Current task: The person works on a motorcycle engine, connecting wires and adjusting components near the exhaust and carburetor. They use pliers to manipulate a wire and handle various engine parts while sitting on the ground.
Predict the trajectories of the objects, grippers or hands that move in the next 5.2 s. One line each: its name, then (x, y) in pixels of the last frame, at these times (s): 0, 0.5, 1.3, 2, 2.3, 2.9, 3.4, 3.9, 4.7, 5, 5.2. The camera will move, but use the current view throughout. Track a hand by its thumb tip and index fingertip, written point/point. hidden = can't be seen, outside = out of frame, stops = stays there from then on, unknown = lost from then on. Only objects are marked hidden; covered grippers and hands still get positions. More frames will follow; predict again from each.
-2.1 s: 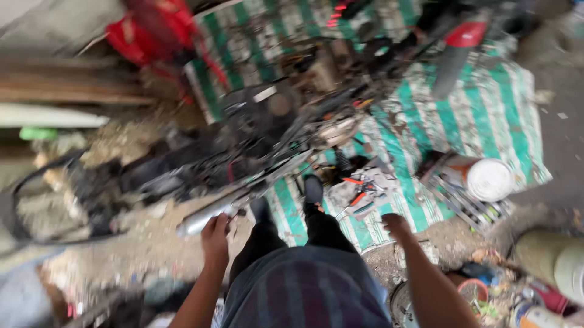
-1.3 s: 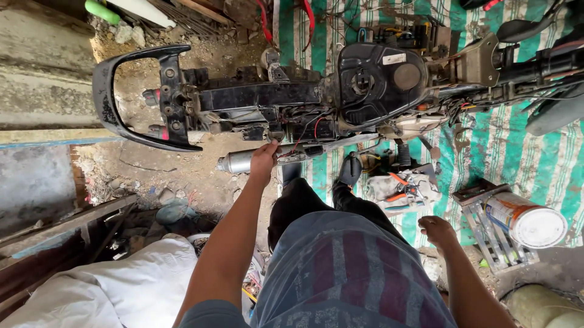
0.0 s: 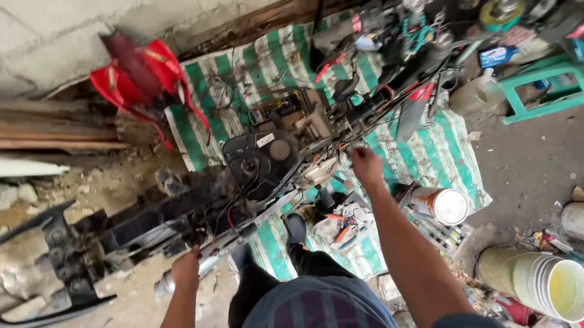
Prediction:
red wire lead with black fuse holder: (212, 244) (207, 239) (204, 247) (206, 239) (207, 237) (208, 239) (231, 246) (236, 246) (239, 243) stops
left hand: (195, 244)/(201, 256) (188, 238)/(197, 250) (187, 247)/(191, 256) (188, 244)/(194, 256) (187, 243)/(193, 253) (187, 247)/(197, 255) (219, 254)/(228, 263) (226, 253)/(236, 262) (237, 253)/(244, 258) (238, 251)/(247, 254) (238, 251)/(248, 253)
right hand: (352, 150)/(352, 154) (345, 67)/(365, 28) (340, 63)/(365, 27) unknown

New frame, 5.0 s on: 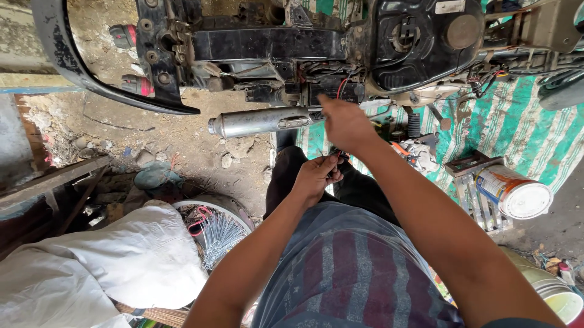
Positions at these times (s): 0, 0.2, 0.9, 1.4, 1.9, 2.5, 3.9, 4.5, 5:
red wire lead with black fuse holder: (338, 151) (339, 147) (337, 131) (331, 150) (340, 136) (333, 138) (348, 148) (342, 147) (339, 147)
left hand: (337, 155)/(340, 162) (335, 155)/(339, 161) (331, 156)/(337, 160) (337, 169)/(340, 167) (328, 164)/(335, 166) (315, 157)/(323, 163) (317, 135)/(321, 133) (318, 122)/(319, 123) (311, 123)/(312, 119)
right hand: (334, 116)/(319, 98) (330, 99)/(311, 75) (348, 71)/(326, 52) (340, 124)/(330, 99) (357, 128)/(342, 107) (340, 102)/(335, 97) (349, 143)/(348, 132) stops

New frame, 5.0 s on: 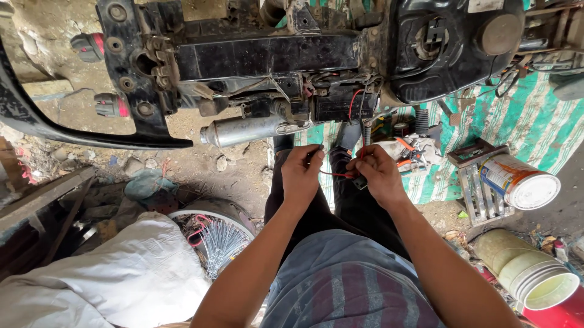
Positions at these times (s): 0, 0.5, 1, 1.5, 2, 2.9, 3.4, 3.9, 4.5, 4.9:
red wire lead with black fuse holder: (351, 173) (361, 173) (364, 176) (364, 170) (378, 173) (376, 175) (368, 171) (367, 170) (359, 167) (351, 160)
left hand: (321, 151)/(321, 147) (337, 151)/(335, 148) (336, 163)/(332, 160) (347, 179)/(346, 176) (367, 182)/(367, 183) (370, 174)/(365, 168) (358, 158)/(353, 155) (338, 146)/(331, 139) (325, 144)/(321, 127) (323, 132)/(320, 113)
right hand: (359, 164)/(359, 154) (371, 161)/(367, 153) (372, 164)/(368, 156) (366, 161)/(362, 153) (372, 171)/(367, 158) (377, 172)/(367, 159) (375, 173)/(364, 155) (378, 177)/(372, 153) (365, 175)/(361, 146) (360, 170)/(356, 146)

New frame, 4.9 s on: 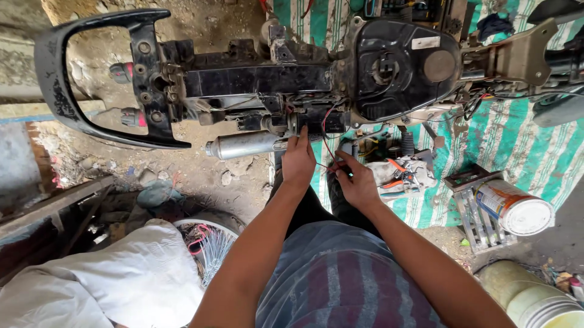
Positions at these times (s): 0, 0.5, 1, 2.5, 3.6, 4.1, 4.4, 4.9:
red wire lead with black fuse holder: (331, 166) (329, 161) (331, 158) (311, 151) stops
left hand: (309, 142)/(307, 125) (305, 136)/(301, 117) (304, 137)/(302, 117) (300, 137)/(296, 123) (300, 138)/(294, 123) (297, 140)/(296, 123) stops
right hand: (338, 173)/(335, 152) (335, 167)/(331, 149) (335, 161)/(330, 147) outside outside outside outside outside

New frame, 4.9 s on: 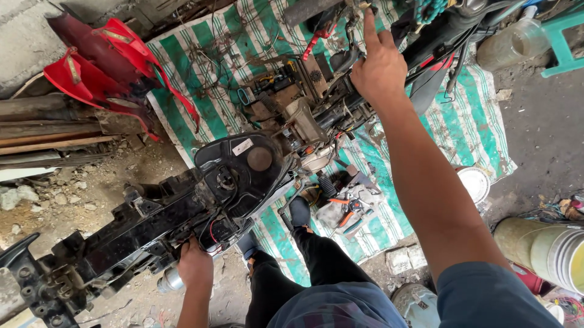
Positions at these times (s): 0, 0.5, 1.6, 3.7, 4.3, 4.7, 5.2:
red wire lead with black fuse holder: (215, 248) (214, 246) (214, 248) (237, 267) (223, 277) (167, 298) (119, 227)
left hand: (198, 250)/(191, 236) (197, 249)/(191, 234) (196, 250)/(191, 239) (224, 290)/(207, 274) (242, 304)/(234, 284) (152, 306)/(147, 291) (74, 210)/(69, 195)

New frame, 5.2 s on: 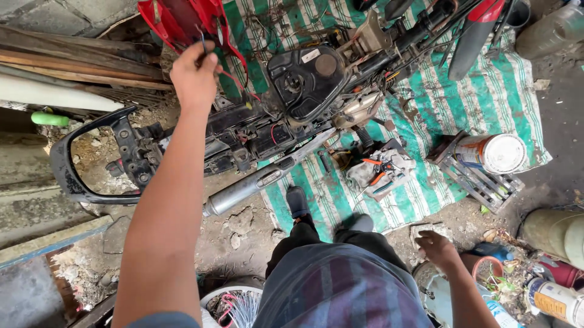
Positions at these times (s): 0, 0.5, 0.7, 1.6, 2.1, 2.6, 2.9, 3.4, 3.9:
red wire lead with black fuse holder: (235, 86) (235, 78) (242, 76) (288, 102) (286, 101) (220, 132) (243, 154) (287, 171) (291, 173)
left hand: (212, 59)/(212, 46) (210, 41)/(213, 27) (218, 40)/(222, 27) (274, 72)/(281, 68) (254, 73)/(258, 70) (177, 108)/(181, 103) (205, 135)/(211, 131) (264, 177)/(267, 176) (269, 182)/(272, 181)
right hand: (419, 242)/(419, 235) (430, 291)/(427, 278) (428, 283)/(425, 275) (420, 259)/(417, 252) (420, 252)/(417, 248) (430, 270)/(416, 254) (416, 258)/(407, 245) (412, 260)/(404, 246) (409, 251)/(404, 242)

